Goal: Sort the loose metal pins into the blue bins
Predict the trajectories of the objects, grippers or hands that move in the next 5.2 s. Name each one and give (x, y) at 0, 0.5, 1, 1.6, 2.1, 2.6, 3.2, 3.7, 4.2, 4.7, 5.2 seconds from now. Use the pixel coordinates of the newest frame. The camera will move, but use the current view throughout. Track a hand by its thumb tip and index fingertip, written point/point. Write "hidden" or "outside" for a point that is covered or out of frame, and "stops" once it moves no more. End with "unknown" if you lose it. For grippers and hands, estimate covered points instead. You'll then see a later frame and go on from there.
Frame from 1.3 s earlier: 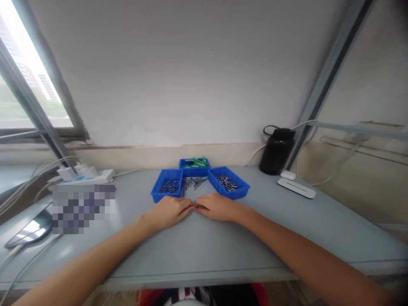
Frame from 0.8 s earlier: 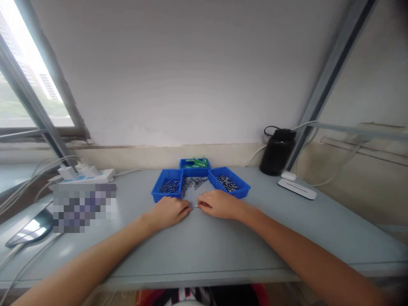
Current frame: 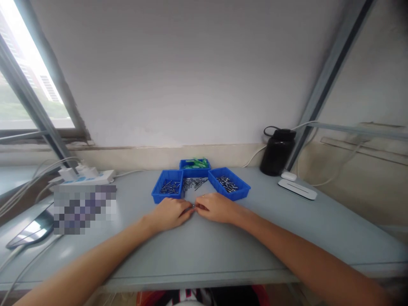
right hand: (198, 209)/(199, 212) (196, 208)/(198, 211) (197, 211)/(197, 214) (200, 224)/(201, 220) (196, 207)/(196, 202) (198, 210)/(199, 211) stops

